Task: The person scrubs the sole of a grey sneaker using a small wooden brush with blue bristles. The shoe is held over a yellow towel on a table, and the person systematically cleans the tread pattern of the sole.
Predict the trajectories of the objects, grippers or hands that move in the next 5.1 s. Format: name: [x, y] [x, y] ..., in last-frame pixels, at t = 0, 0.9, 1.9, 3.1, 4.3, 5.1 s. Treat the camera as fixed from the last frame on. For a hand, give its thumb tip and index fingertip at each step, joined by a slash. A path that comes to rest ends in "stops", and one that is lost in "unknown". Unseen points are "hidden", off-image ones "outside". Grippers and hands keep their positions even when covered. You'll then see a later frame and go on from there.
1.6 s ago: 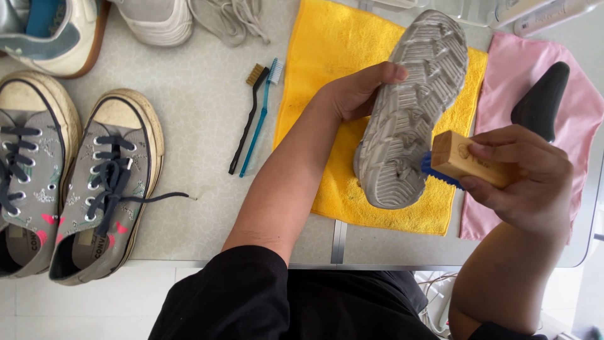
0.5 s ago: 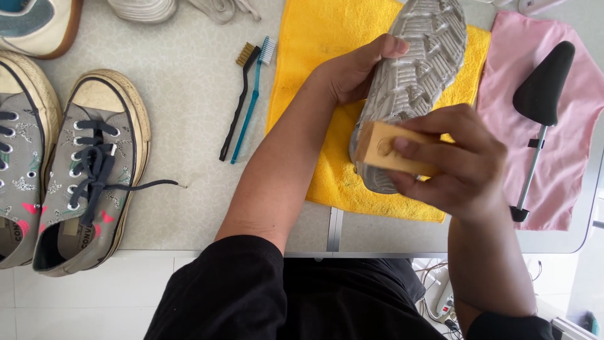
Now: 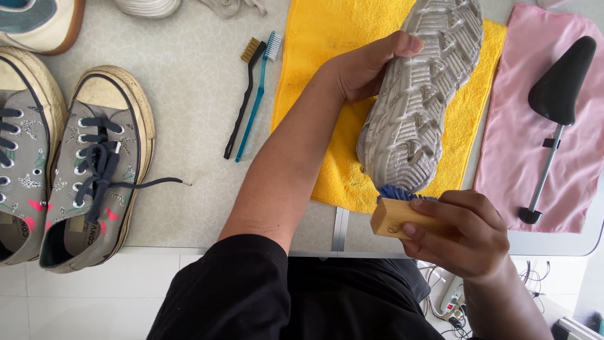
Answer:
wooden brush with blue bristles: [415, 216] [427, 213] [438, 219] [464, 179] [395, 195] [509, 157]
left hand: [416, 47]/[442, 55] [417, 45]/[442, 57] [418, 42]/[441, 57] [417, 44]/[439, 54] [407, 43]/[431, 53] [402, 39]/[438, 38]
right hand: [405, 232]/[412, 227] [416, 227]/[425, 218] [422, 240]/[436, 228] [458, 191]/[484, 187] [385, 199]/[406, 188] [511, 173]/[523, 152]

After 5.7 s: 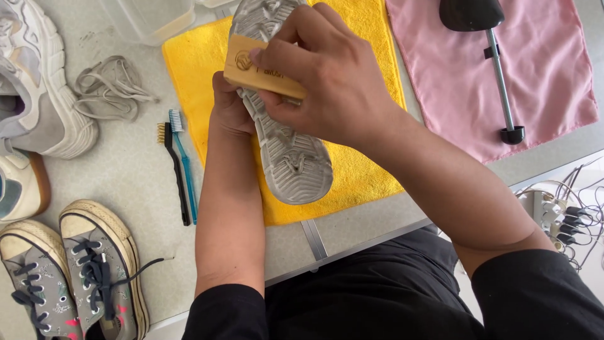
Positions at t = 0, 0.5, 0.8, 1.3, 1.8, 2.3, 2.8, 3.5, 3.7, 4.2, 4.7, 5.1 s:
grey sneaker with chunky tread: [279, 118] [277, 107] [278, 109] [289, 98] [288, 101] [292, 101] [292, 100] [292, 103] [292, 104] [293, 105] [290, 107] [297, 104]
wooden brush with blue bristles: [267, 70] [276, 24] [256, 34] outside outside outside outside outside [258, 2] [332, 9] [267, 59] [333, 74]
left hand: [242, 77]/[282, 54] [239, 77]/[278, 47] [242, 78]/[279, 51] [246, 77]/[281, 65] [250, 82]/[285, 71] [254, 79]/[289, 72] [253, 80]/[290, 70] [254, 79]/[291, 69] [253, 80]/[290, 70] [256, 80]/[294, 70] [253, 78]/[294, 62] [262, 79]/[298, 71]
right hand: [266, 80]/[260, 59] [271, 42]/[273, 2] [262, 56]/[245, 26] [325, 6]/outside [263, 19]/outside [313, 4]/outside outside outside [254, 21]/outside [321, 25]/outside [261, 77]/[258, 44] [323, 91]/[333, 66]

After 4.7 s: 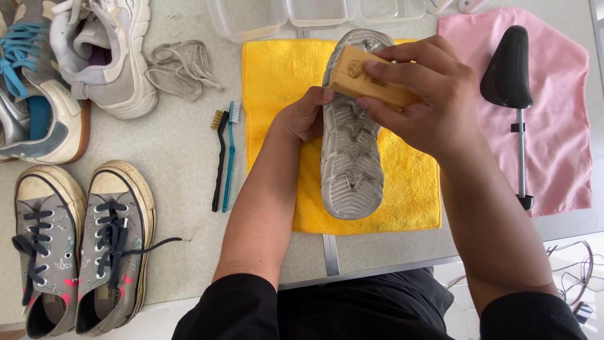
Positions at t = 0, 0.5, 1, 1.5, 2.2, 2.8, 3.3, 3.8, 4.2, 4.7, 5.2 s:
wooden brush with blue bristles: [373, 79] [413, 107] [435, 105] [368, 55] [373, 34] [430, 56] [361, 9] [437, 37] [406, 25] [406, 43] [441, 67]
left hand: [334, 91]/[366, 88] [340, 94]/[367, 96] [334, 92]/[363, 93] [327, 101]/[358, 94] [332, 108]/[361, 103] [334, 104]/[362, 99] stops
right hand: [359, 92]/[373, 65] [398, 119]/[417, 100] [430, 119]/[451, 96] [358, 70]/[366, 36] [362, 51]/[373, 8] [416, 74]/[432, 38] [346, 26]/outside [426, 48]/[441, 20] [393, 34]/[411, 1] [393, 60]/[403, 29] [428, 77]/[447, 51]

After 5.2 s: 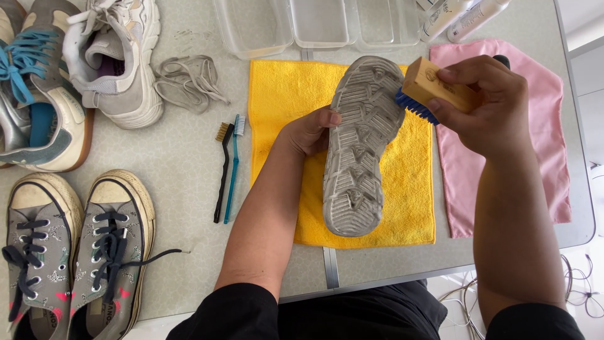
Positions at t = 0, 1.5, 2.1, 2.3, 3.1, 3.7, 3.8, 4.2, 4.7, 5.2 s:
wooden brush with blue bristles: [437, 92] [423, 84] [380, 98] [367, 107] [411, 109] [380, 118] [391, 119] [411, 122] [374, 107] [421, 131]
left hand: [339, 122]/[364, 118] [338, 120]/[363, 117] [339, 138]/[369, 118] [340, 139]/[364, 120] [346, 140]/[375, 123] stops
right hand: [425, 100]/[442, 78] [405, 101]/[424, 69] [362, 115]/[376, 86] [355, 123]/[364, 96] [395, 124]/[410, 95] [370, 134]/[379, 111] [379, 135]/[390, 112] [396, 133]/[411, 109] [365, 125]/[371, 100] [405, 144]/[424, 122]

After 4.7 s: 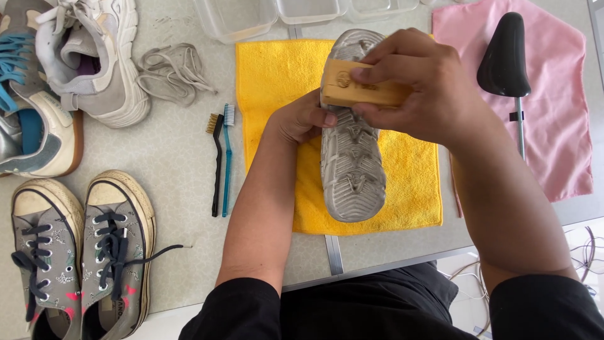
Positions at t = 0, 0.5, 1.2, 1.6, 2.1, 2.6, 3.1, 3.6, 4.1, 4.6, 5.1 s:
wooden brush with blue bristles: [364, 86] [420, 108] [382, 115] [408, 130] [371, 135] [417, 157] [365, 166] [421, 171] [433, 163] [388, 177] [391, 197]
right hand: [356, 107]/[360, 78] [403, 123]/[423, 98] [368, 133]/[380, 105] [399, 147]/[414, 124] [362, 153]/[376, 123] [408, 174]/[422, 148] [355, 183]/[358, 163] [423, 189]/[431, 162] [457, 153]/[428, 143] [397, 191]/[407, 163] [384, 212]/[391, 193]

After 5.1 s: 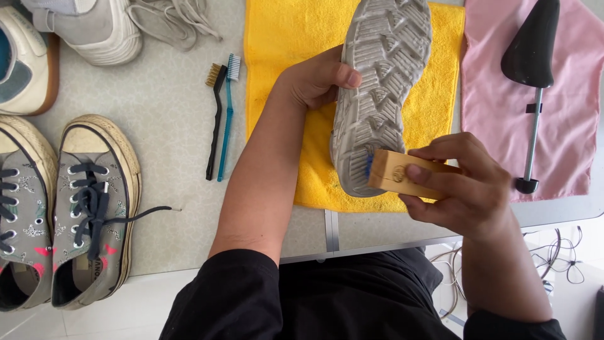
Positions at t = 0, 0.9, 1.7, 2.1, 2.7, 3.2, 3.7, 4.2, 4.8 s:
grey sneaker with chunky tread: [376, 90] [379, 93] [376, 92] [374, 93] [374, 92] [368, 115] [373, 93] [373, 104] [372, 93]
wooden brush with blue bristles: [412, 175] [403, 170] [368, 146] [378, 160] [378, 147] [401, 105] [379, 175] [408, 76] [385, 175]
right hand: [402, 191]/[414, 171] [394, 184]/[406, 161] [358, 159]/[368, 137] [367, 172]/[373, 152] [365, 150]/[377, 145] [387, 125]/[404, 102] [369, 180]/[380, 171] [395, 97]/[410, 78] [382, 195]/[388, 169]

